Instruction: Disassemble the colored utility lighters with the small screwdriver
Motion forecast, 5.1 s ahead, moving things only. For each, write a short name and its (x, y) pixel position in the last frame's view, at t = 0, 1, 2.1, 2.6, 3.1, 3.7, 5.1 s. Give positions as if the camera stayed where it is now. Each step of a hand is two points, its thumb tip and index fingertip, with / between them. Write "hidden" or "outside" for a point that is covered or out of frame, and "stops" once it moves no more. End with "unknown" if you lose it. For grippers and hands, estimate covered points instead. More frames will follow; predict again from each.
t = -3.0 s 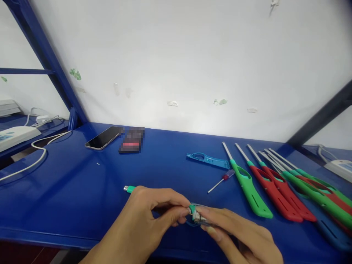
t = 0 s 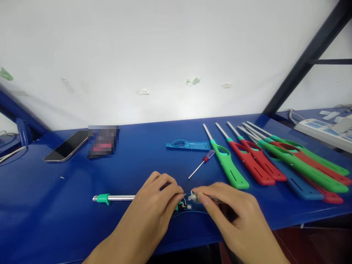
clear lighter fuel tank: (202, 198) (199, 197) (196, 198) stops
left hand: (178, 191)/(186, 201) (178, 193)/(185, 200) (181, 196)/(186, 203) (179, 195)/(186, 203) (176, 196)/(185, 204) (176, 198)/(185, 206) (176, 200)/(189, 205)
right hand: (202, 195)/(193, 199) (199, 195)/(189, 197) (197, 196)/(187, 196) (195, 198)/(186, 197) (195, 199)/(186, 196) (192, 201)/(183, 199) (196, 197)/(186, 195)

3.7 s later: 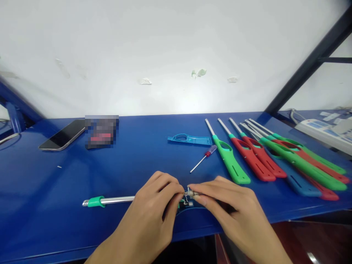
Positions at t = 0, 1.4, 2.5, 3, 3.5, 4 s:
blue utility lighter with metal barrel and green tip: (180, 203) (176, 200) (174, 195) (177, 201) stops
left hand: (179, 190)/(188, 198) (180, 193)/(192, 198) (181, 202)/(196, 202) (182, 202)/(191, 202) (184, 202)/(192, 193) (184, 201)/(190, 196)
right hand: (195, 194)/(186, 192) (199, 190)/(189, 188) (202, 187)/(191, 193) (202, 188)/(188, 191) (201, 187)/(189, 192) (202, 184)/(193, 194)

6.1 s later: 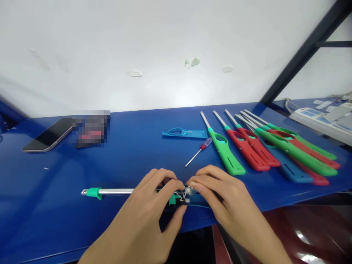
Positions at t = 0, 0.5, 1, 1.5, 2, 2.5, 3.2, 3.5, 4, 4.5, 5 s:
left hand: (177, 200)/(187, 196) (178, 200)/(187, 192) (179, 198)/(189, 189) (179, 198)/(187, 194) (180, 197)/(186, 195) (173, 204)/(179, 187) (158, 221)/(174, 212) (161, 215)/(175, 205) (165, 211)/(179, 199) (165, 205)/(179, 198) (164, 204)/(179, 194)
right hand: (193, 182)/(186, 192) (194, 184)/(186, 191) (192, 188)/(184, 189) (193, 189)/(189, 192) (194, 189)/(188, 190) (200, 200)/(188, 183) (196, 202)/(189, 191) stops

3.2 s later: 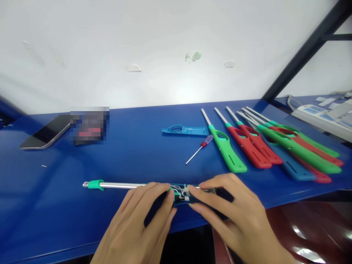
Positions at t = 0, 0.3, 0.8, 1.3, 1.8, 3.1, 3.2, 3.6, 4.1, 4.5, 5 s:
left hand: (158, 219)/(174, 210) (160, 213)/(176, 203) (165, 209)/(179, 197) (165, 203)/(180, 196) (164, 202)/(180, 192) (167, 201)/(184, 188) (169, 201)/(184, 188) (171, 198)/(184, 196) (169, 202)/(180, 198) (170, 201)/(178, 203) (167, 201)/(181, 202)

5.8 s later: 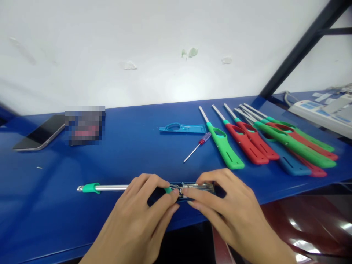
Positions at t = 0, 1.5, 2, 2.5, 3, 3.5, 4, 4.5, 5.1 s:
blue utility lighter with metal barrel and green tip: (170, 191) (170, 191) (171, 191) (173, 191) (168, 190) (157, 196) (157, 196) (156, 197) (160, 196)
blue lighter casing half: (182, 128) (182, 128) (182, 128) (182, 128) (182, 128) (178, 127) (176, 169) (177, 188) (181, 195)
left hand: (166, 201)/(180, 199) (166, 199)/(180, 198) (168, 201)/(181, 190) (168, 200)/(180, 188) (166, 202)/(179, 187) (134, 194)/(148, 180) (123, 179)/(134, 161) (131, 191)/(143, 174) (135, 192)/(148, 178)
right hand: (196, 198)/(184, 192) (196, 196)/(187, 188) (197, 198)/(188, 188) (197, 196)/(190, 181) (204, 153)/(197, 149) (191, 125)/(182, 127) (201, 174)/(164, 156) (176, 204)/(159, 182) (192, 206)/(184, 181)

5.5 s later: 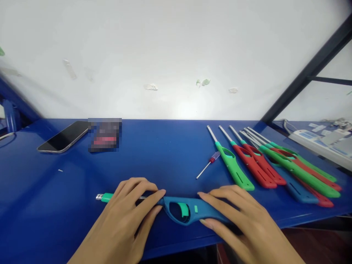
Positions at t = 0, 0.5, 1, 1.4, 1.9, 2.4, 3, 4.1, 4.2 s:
blue utility lighter with metal barrel and green tip: (177, 209) (175, 208) (175, 208) (176, 209) (179, 202) (180, 205) (181, 208) (186, 205) (186, 205)
blue lighter casing half: (198, 209) (196, 208) (196, 208) (197, 208) (198, 207) (199, 211) (202, 213) (208, 207) (207, 208)
left hand: (153, 204)/(167, 190) (155, 204)/(165, 189) (152, 201)/(167, 192) (150, 203)/(167, 193) (160, 195)/(163, 197) (164, 218)/(172, 193) (173, 204)/(173, 211) (181, 205)/(184, 200) (180, 205)/(185, 200)
right hand: (206, 218)/(199, 197) (204, 217)/(196, 196) (205, 217)/(197, 194) (202, 216)/(194, 199) (202, 210)/(200, 186) (202, 216)/(197, 204) (206, 217)/(197, 208) (205, 213)/(203, 201) (203, 216)/(200, 201)

